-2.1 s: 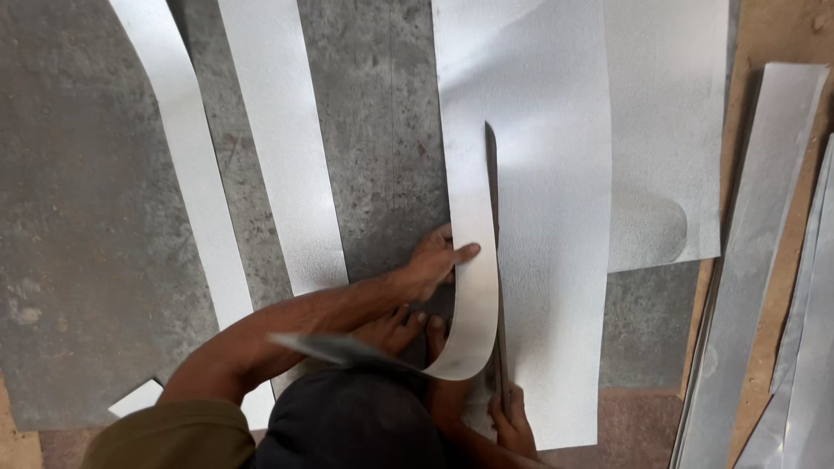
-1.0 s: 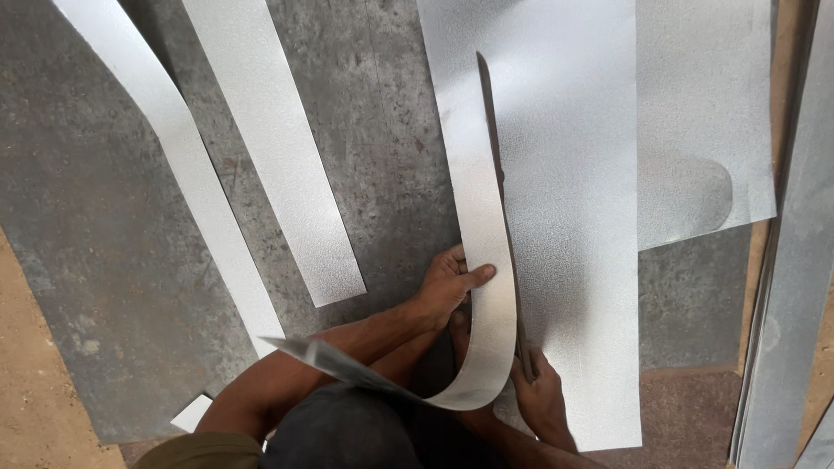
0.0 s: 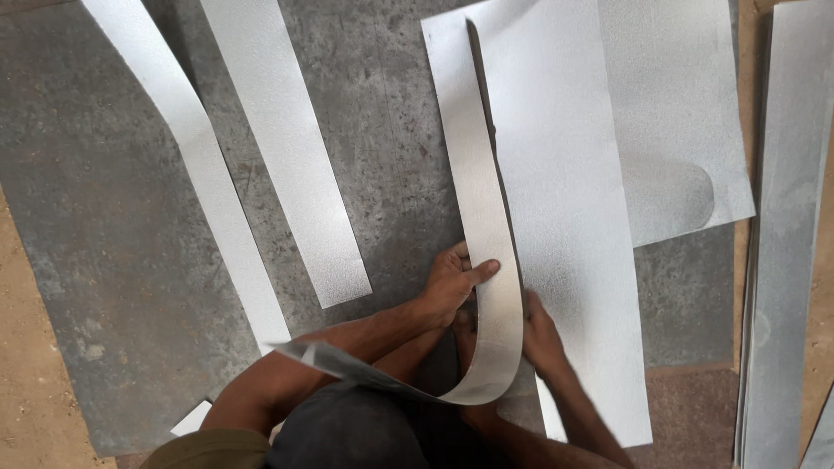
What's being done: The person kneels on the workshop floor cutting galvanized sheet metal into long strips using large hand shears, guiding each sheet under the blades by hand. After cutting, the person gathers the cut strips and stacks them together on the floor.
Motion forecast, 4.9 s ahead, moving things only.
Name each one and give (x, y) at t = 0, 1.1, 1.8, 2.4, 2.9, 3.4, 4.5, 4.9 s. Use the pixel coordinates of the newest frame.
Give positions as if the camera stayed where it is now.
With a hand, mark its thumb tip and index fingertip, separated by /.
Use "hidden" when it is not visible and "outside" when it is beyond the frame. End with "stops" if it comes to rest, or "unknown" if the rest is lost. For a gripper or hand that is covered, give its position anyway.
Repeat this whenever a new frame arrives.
large rusty hand shears: (496, 163) (474, 217) (474, 217) (484, 262) (514, 292) (537, 360) (530, 326) (515, 317)
narrow metal strip: (496, 280) (202, 215) (224, 194) stops
flat galvanized metal sheet: (567, 208) (563, 203) (528, 169) (470, 99) (486, 107) (484, 153) (501, 174) (501, 169)
left hand: (496, 265)/(498, 254) (206, 184)/(189, 173) (449, 277)/(485, 259) (460, 214)/(455, 213) (471, 225)/(474, 219) (476, 224)/(469, 209) (483, 223)/(479, 213) (478, 221)/(477, 213)
right hand: (509, 301)/(511, 286) (602, 339)/(630, 337) (606, 218)/(619, 191) (495, 347)/(510, 338) (525, 376)/(542, 363) (487, 346)/(486, 331) stops

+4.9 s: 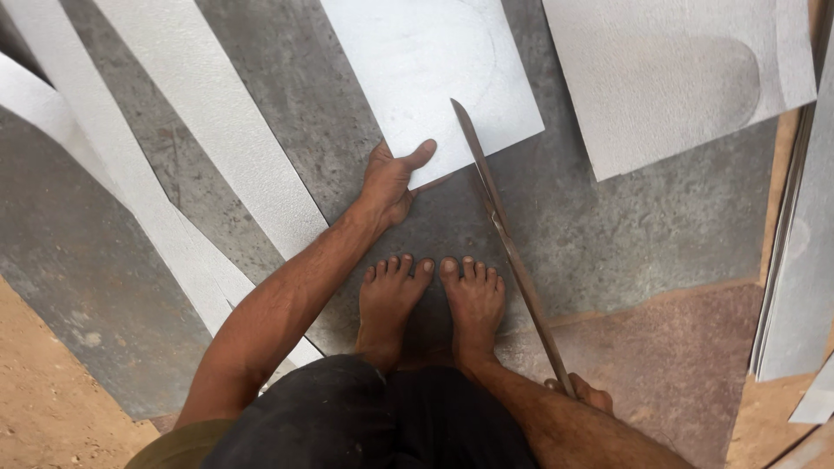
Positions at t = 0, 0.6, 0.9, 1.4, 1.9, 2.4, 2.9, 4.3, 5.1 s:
large rusty hand shears: (506, 241) (512, 244) (517, 242) (513, 228) (502, 197) (462, 90) (466, 106) outside (467, 107)
flat galvanized metal sheet: (437, 78) (445, 100) (452, 96) (482, 89) (492, 84) (495, 108) stops
wide metal strip: hidden hidden hidden (445, 162) (442, 172) (425, 138) (416, 116) (398, 86) (410, 149)
left hand: (432, 147)/(432, 137) (456, 206)/(460, 199) (463, 222)/(467, 214) (440, 172)/(445, 169) (458, 211)/(461, 205) (450, 196)/(458, 196) (449, 192)/(455, 190) (444, 198)/(457, 196) (334, 216)/(377, 223)
right hand: (460, 277)/(458, 266) (456, 280)/(461, 262) (560, 372)/(565, 356) (553, 363)/(564, 377) (542, 335)/(546, 327) (525, 290)/(538, 256) (516, 277)/(523, 279) (468, 189)/(484, 176) (510, 257)/(522, 254)

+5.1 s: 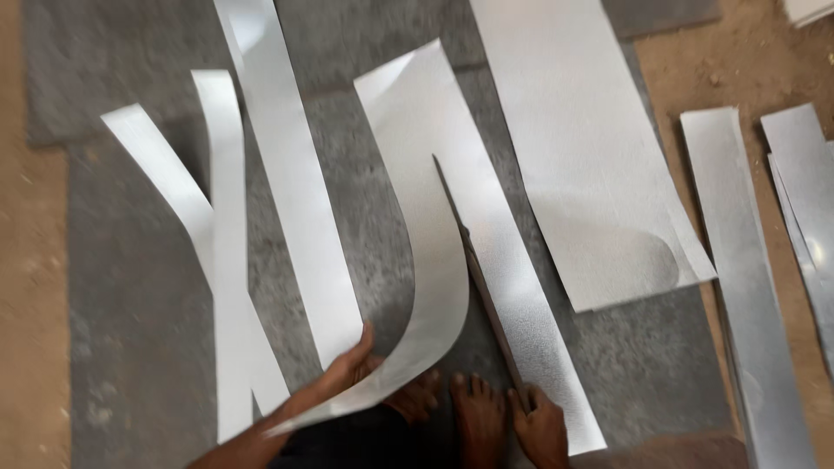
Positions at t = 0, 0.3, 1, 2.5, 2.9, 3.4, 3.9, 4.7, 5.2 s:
large rusty hand shears: (476, 267) (487, 298) (478, 276) (441, 191) (438, 186) (432, 246) (462, 263) stops
flat galvanized metal sheet: (506, 261) (506, 261) (506, 261) (506, 261) (506, 261) (506, 261) (503, 294) (521, 320) (329, 243)
wide metal strip: (437, 280) (462, 312) (471, 317) (466, 306) (460, 306) (355, 243) (317, 251) (360, 365) (360, 365)
left hand: (372, 320)/(400, 337) (436, 264)/(456, 277) (464, 291)/(465, 282) (462, 296)/(463, 287) (456, 302)/(459, 293) (337, 179)/(306, 170) (292, 157)/(262, 145) (457, 375)/(458, 338) (335, 280)/(332, 269)
right hand: (510, 388)/(520, 390) (527, 423)/(534, 438) (526, 417)/(526, 434) (490, 343)/(501, 343) (485, 319)/(493, 318) (465, 371)/(492, 361) (521, 400)/(567, 366) (537, 351)/(553, 341) (480, 307)/(495, 273)

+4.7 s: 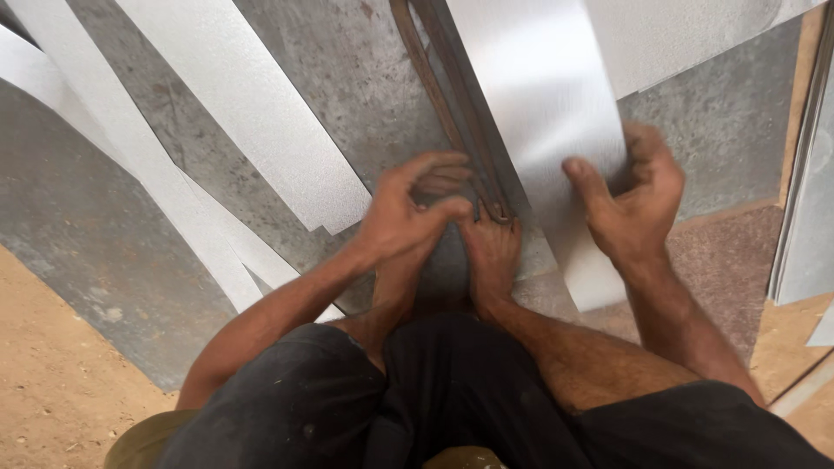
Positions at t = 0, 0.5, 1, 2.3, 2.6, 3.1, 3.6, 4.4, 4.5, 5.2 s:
large rusty hand shears: (443, 85) (443, 85) (443, 85) (471, 154) (494, 205) stops
flat galvanized metal sheet: (554, 124) (238, 56) (243, 80) outside stops
dented galvanized metal sheet: (678, 33) (678, 33) (661, 13) outside outside (577, 10) outside outside outside (465, 16)
left hand: (464, 206)/(459, 158) (281, 112)/(272, 95) (257, 133)/(236, 130) (403, 62)/(405, 55) (400, 45)/(401, 28) outside outside/(456, 6) outside outside (389, 47)/(396, 55)
right hand: (567, 157)/(590, 137) (484, 109)/(501, 49) (603, 79)/(610, 55) (470, 188)/(489, 155) (482, 153)/(493, 118) (588, 169)/(597, 158) (609, 128)/(621, 113) (533, 141)/(533, 142) (508, 147)/(505, 144) (513, 176)/(515, 133)

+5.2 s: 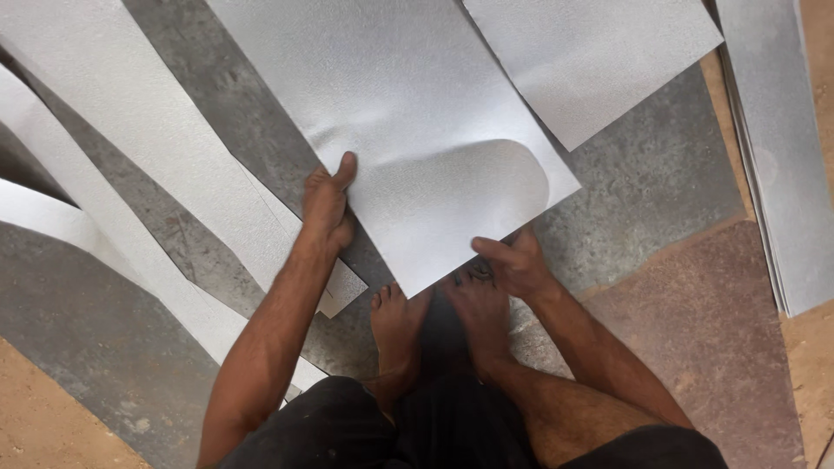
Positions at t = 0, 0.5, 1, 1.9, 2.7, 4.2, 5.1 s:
large rusty hand shears: (480, 272) (480, 272) (480, 272) (451, 200) (455, 187) (488, 223) (486, 219)
dented galvanized metal sheet: (404, 130) (359, 153) (361, 151) (389, 51) (349, 20) (443, 90) (450, 98)
left hand: (354, 158)/(363, 161) (304, 181)/(312, 179) (348, 228)/(346, 221) (343, 154)/(342, 132) (345, 94)/(339, 79) (408, 150)/(401, 134) (438, 189)/(435, 181)
right hand: (482, 243)/(480, 204) (450, 162)/(447, 144) (440, 163)/(438, 145) (482, 243)/(497, 218) (526, 288)/(545, 288) (466, 285)/(456, 276) (453, 283)/(447, 266)

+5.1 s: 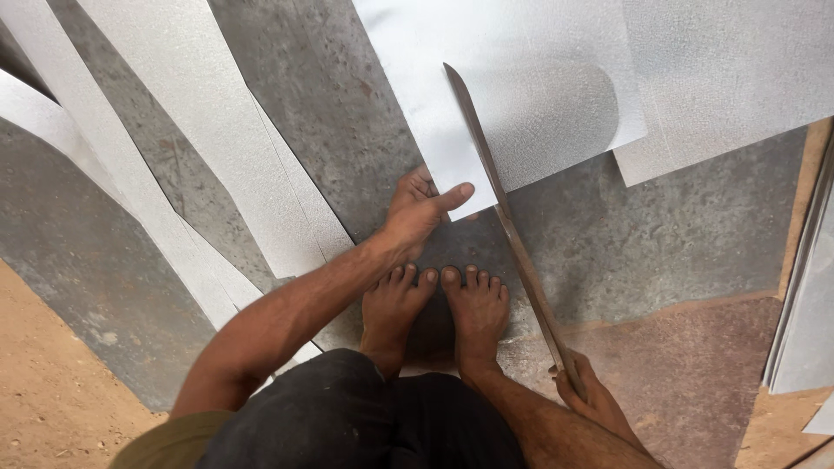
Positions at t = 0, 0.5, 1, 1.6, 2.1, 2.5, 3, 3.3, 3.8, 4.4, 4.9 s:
large rusty hand shears: (511, 228) (503, 217) (484, 189) (470, 133) (458, 89) (428, 21) outside outside outside outside (479, 139)
dented galvanized metal sheet: (515, 85) (510, 84) (502, 80) (505, 57) (500, 49) (494, 47) (503, 54) (496, 45) (500, 32) (499, 22) (529, 108)
left hand: (470, 186)/(468, 174) (470, 194)/(471, 184) (469, 206)/(472, 197) (475, 212)/(475, 205) (466, 207)/(471, 197) (470, 212)/(477, 200) (470, 236)/(478, 223) (479, 232)/(483, 222) (483, 262)/(487, 253) (392, 193)/(396, 186) (349, 262)/(405, 280)
right hand: (457, 284)/(456, 266) (545, 353)/(547, 352) (521, 332)/(533, 338) (511, 283)/(517, 264) (505, 255)/(514, 241) (486, 244)/(494, 242) (470, 222)/(512, 167) (471, 213)/(486, 202) (459, 153)/(489, 140) (455, 148)/(472, 166) (524, 270)/(533, 274)

